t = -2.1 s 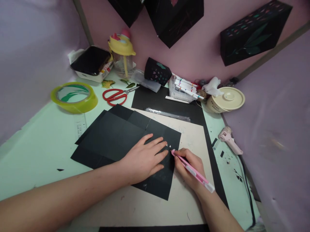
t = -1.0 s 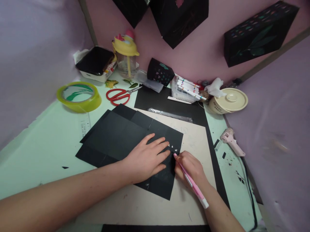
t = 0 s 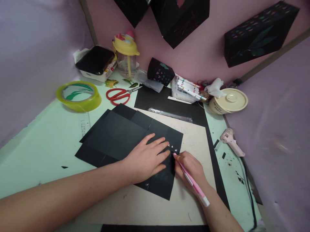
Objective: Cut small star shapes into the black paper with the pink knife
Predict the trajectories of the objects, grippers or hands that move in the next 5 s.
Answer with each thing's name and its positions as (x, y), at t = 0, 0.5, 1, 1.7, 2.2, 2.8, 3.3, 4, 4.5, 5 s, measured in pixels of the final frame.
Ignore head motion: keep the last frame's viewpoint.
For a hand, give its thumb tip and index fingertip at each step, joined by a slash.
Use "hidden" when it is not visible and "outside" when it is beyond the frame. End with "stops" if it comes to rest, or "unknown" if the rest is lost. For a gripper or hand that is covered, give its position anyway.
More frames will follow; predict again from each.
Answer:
pink craft knife: (191, 180) (191, 181) (196, 173) (198, 169) (197, 169) (198, 167) (182, 162) (212, 158) (205, 164) (204, 158)
right hand: (177, 160)/(173, 162) (177, 161)/(174, 166) (179, 159)/(178, 158) (180, 157)/(179, 158) (180, 157)/(178, 158) (181, 155)/(180, 148) (176, 151)/(171, 149) (202, 142)/(207, 142) (188, 151)/(184, 145) (189, 149)/(188, 144)

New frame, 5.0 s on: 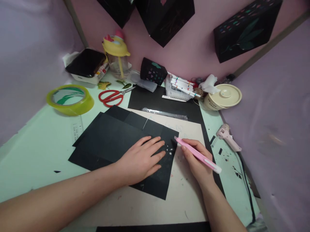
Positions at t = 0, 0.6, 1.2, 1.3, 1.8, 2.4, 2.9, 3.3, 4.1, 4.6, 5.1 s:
pink craft knife: (198, 155) (203, 155) (190, 150) (188, 152) (187, 158) (186, 158) (182, 165) (183, 165) (184, 162) (183, 164) (194, 160)
left hand: (161, 164)/(165, 153) (161, 166)/(162, 161) (163, 172)/(164, 155) stops
right hand: (183, 147)/(182, 142) (188, 146)/(185, 145) (174, 143)/(173, 142) (172, 145)/(172, 143) (171, 147)/(171, 149) (170, 148)/(169, 151) (168, 151)/(169, 156) (169, 151)/(170, 157) (170, 149)/(169, 153) (169, 150)/(169, 154) (175, 151)/(174, 153)

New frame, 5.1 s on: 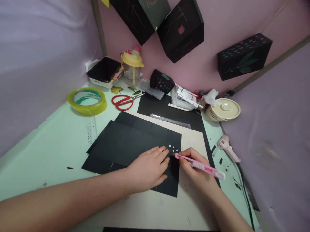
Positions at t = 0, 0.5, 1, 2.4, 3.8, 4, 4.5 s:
pink craft knife: (199, 166) (195, 161) (195, 162) (194, 166) (199, 159) stops
left hand: (167, 176)/(169, 159) (166, 175)/(169, 161) (166, 175)/(169, 161) (165, 174)/(169, 161) (168, 184)/(170, 167) stops

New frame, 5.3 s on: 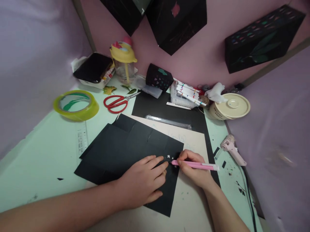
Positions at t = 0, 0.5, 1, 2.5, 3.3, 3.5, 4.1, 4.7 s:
left hand: (163, 194)/(167, 175) (163, 193)/(166, 176) (163, 193)/(166, 176) (162, 194)/(165, 177) (162, 188)/(166, 173) (162, 188)/(166, 174) (160, 185)/(167, 173) (161, 186)/(166, 172)
right hand: (180, 162)/(182, 166) (180, 162)/(182, 166) (180, 161)/(182, 166) (184, 158)/(182, 159) (177, 166)/(174, 167) stops

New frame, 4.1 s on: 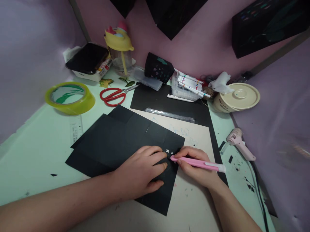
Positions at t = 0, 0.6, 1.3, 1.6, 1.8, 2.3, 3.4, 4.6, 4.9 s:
pink craft knife: (198, 163) (197, 159) (210, 153) (230, 157) (229, 156) (194, 142) (192, 144) (189, 153) (190, 151)
black paper with flaps and star cutouts: (128, 154) (128, 155) (128, 156) (133, 162) (138, 173) (140, 176) (139, 171) stops
left hand: (161, 181)/(168, 168) (162, 181)/(168, 167) (163, 182)/(171, 161) (172, 171)/(175, 149) (182, 165)/(176, 146) (161, 153)/(167, 140) (162, 152)/(168, 137) stops
right hand: (179, 159)/(175, 160) (179, 157)/(176, 159) (190, 147)/(187, 143) (204, 151)/(199, 145) (203, 149)/(198, 146) (177, 136)/(176, 136) (176, 137)/(174, 136) (174, 141)/(173, 142) (175, 140)/(173, 140)

